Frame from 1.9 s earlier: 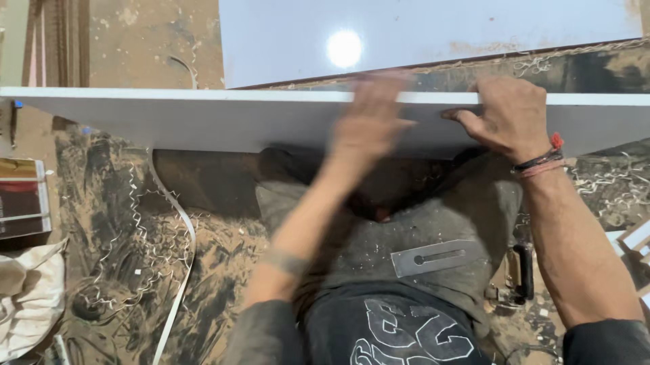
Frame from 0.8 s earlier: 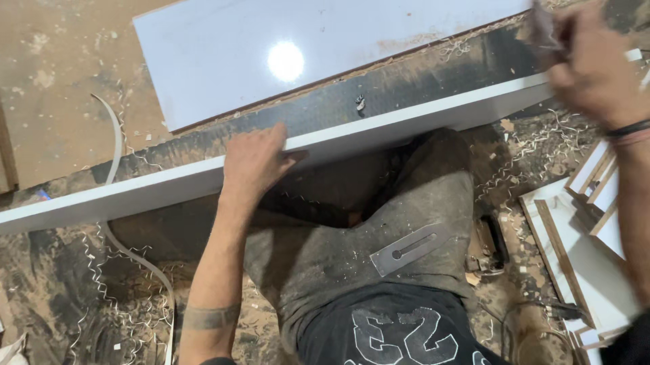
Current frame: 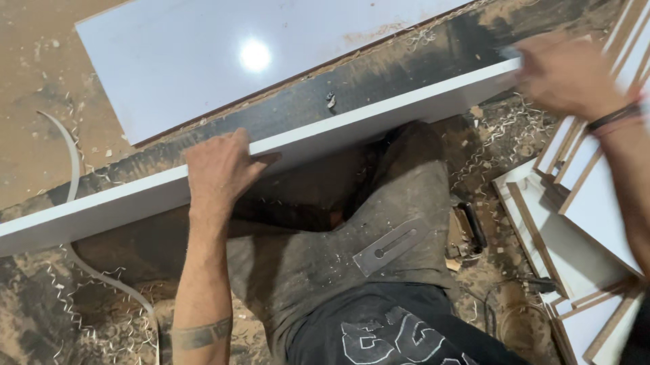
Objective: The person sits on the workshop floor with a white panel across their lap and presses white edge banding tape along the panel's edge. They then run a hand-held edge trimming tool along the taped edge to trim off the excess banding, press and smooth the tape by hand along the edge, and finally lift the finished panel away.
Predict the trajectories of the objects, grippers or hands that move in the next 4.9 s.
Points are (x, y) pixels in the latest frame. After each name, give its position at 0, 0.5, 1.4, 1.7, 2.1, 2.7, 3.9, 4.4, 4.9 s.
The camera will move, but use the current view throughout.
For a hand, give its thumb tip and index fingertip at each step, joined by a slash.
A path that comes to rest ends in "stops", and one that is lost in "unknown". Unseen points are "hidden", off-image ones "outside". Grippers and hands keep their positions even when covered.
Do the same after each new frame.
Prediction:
small piece of sandpaper: (516, 61) (533, 56) (541, 47) (378, 114) (522, 62) hidden hidden hidden hidden
left hand: (278, 159)/(239, 155) (273, 163)/(232, 161) (261, 170)/(223, 165) (255, 170)/(224, 161) (265, 167)/(229, 166) (265, 156)/(233, 152) (252, 161)/(222, 156) (258, 155)/(222, 152) (255, 159)/(224, 152)
right hand: (493, 85)/(506, 48) (533, 69)/(516, 37) (538, 56)/(529, 36) (409, 127)/(391, 103) (524, 78)/(502, 53) (473, 61)/(503, 5) (335, 115)/(356, 77) (384, 86)/(415, 47) (517, 11)/outside

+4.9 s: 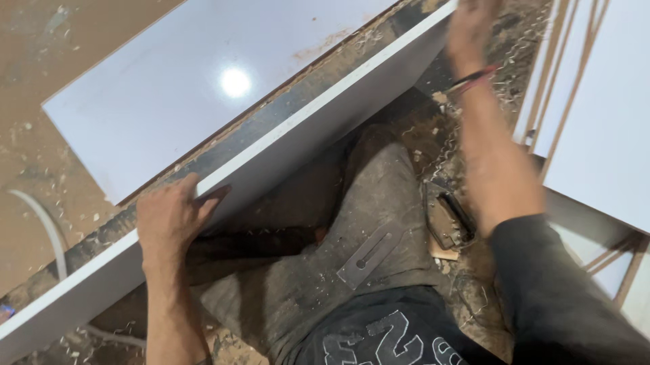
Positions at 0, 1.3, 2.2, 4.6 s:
white panel with banded edge: (249, 185) (238, 196) (246, 189) (367, 136)
small piece of sandpaper: hidden (233, 183) (369, 113) hidden
left hand: (224, 194)/(194, 193) (229, 197)/(203, 191) (310, 138)/(304, 124) unknown
right hand: outside (264, 180)/(246, 159) (369, 120)/(368, 105) (518, 138)/(514, 134)

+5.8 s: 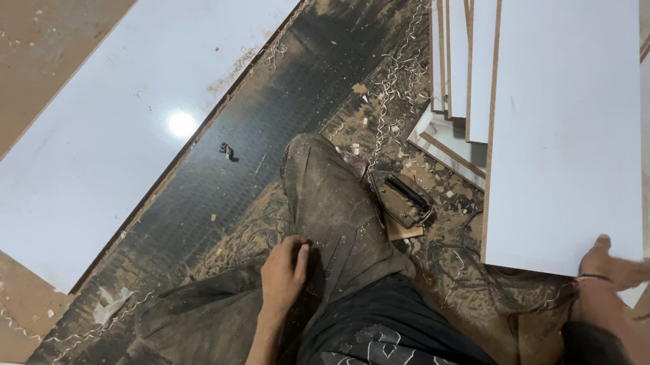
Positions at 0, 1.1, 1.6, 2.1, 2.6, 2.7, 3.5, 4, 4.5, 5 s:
white panel with banded edge: (564, 112) (566, 56) (426, 113) stops
white panel with raw chipboard edge: (137, 117) (137, 117) (137, 117) (137, 117) (137, 117) (137, 117) (137, 117) (49, 148) (41, 143) outside
left hand: (306, 246)/(302, 240) (277, 255)/(274, 250) (277, 250)/(276, 242) (107, 271)/(107, 271) (75, 272)/(58, 290) (78, 271)/(64, 289) (128, 247)/(87, 271) (144, 253)/(99, 278) (147, 257)/(98, 277) (67, 268)/(6, 283)
right hand: (615, 236)/outside (588, 164)/(602, 190) (537, 163)/(548, 170) (353, 151)/(353, 143) (308, 162)/(306, 157) (287, 171)/(284, 167) (170, 159)/(170, 145) (94, 127)/(62, 96) unknown

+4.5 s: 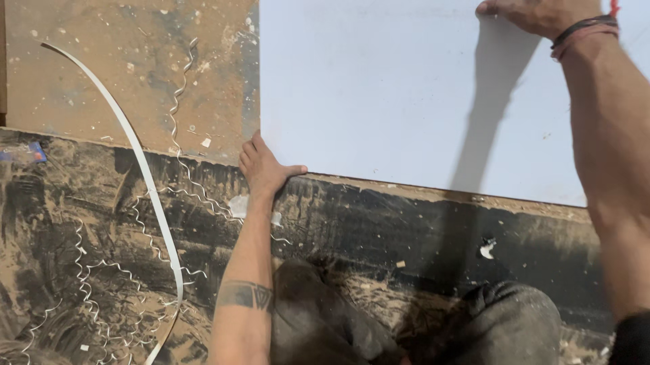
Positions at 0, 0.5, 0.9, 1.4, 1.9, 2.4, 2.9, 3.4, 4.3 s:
white panel with raw chipboard edge: (477, 91) (585, 255) (643, 364) outside outside outside outside outside outside
long white edge banding strip: (179, 279) (179, 279) (179, 279) (179, 279) (179, 279) (179, 279) (179, 279) (179, 279) (188, 357)
left hand: (304, 169)/(256, 132) (289, 161)/(254, 131) (351, 165)/(355, 157) (275, 352)/(260, 357) (227, 290)/(199, 275) (280, 291)/(256, 281) (272, 313)/(222, 293) (155, 282)/(130, 270) (208, 292)/(195, 283)

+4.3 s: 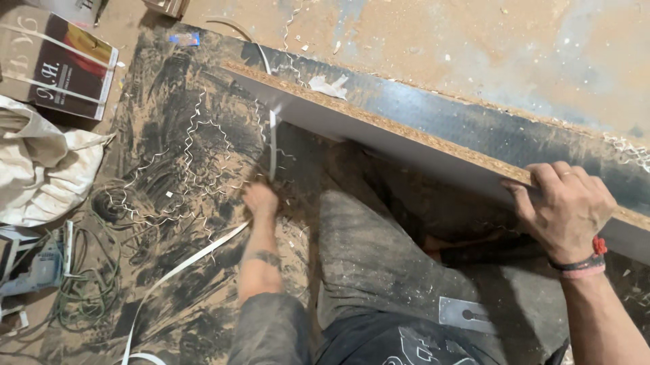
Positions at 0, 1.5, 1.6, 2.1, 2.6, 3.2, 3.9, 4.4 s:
white panel with raw chipboard edge: (462, 172) (521, 206) (500, 198) (415, 163) (406, 161) (428, 168) (483, 177) (507, 191)
long white edge banding strip: (242, 227) outside outside outside outside outside outside outside
left hand: (269, 182)/(261, 175) (413, 155)/(435, 140) (408, 153)/(426, 137) (336, 121)/(348, 106) (295, 110)/(313, 93) (422, 155)/(455, 112) outside outside
right hand: (511, 181)/(535, 182) outside outside outside outside outside outside (559, 323)/(558, 326)

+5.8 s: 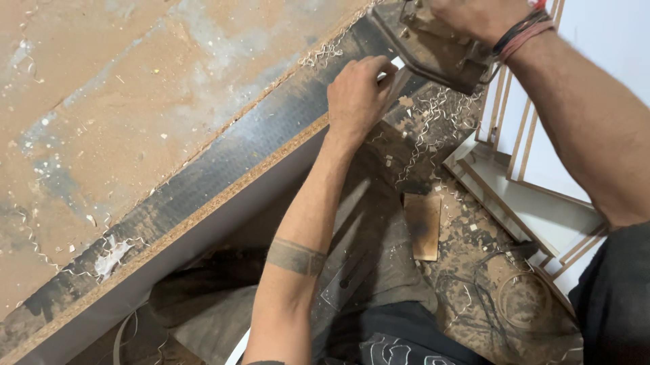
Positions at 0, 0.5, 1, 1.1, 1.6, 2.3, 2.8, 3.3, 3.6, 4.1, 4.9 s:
white panel with raw chipboard edge: (218, 223) (217, 222) (212, 234) (210, 234) (212, 230) (218, 224) (211, 232) (212, 232) (215, 229) (210, 230) (215, 225)
long white edge banding strip: (394, 65) (358, 86) (344, 101) (352, 97) (349, 102) (229, 192) (217, 206) (241, 183) (218, 201) (239, 184) (223, 196)
metal clothes iron with black handle: hidden (418, 55) (420, 51) (421, 50) (409, 60) (225, 185) (232, 180) (412, 64) (224, 197) (312, 125) (254, 170)
left hand: (390, 77)/(390, 73) (347, 100)/(343, 86) (332, 117)/(327, 110) (333, 118)/(328, 114) (329, 119)/(325, 116) (222, 208)/(212, 202) (195, 232)/(182, 225) (191, 228)/(180, 221) (189, 233)/(177, 224) (181, 236)/(169, 227) (183, 235)/(171, 227)

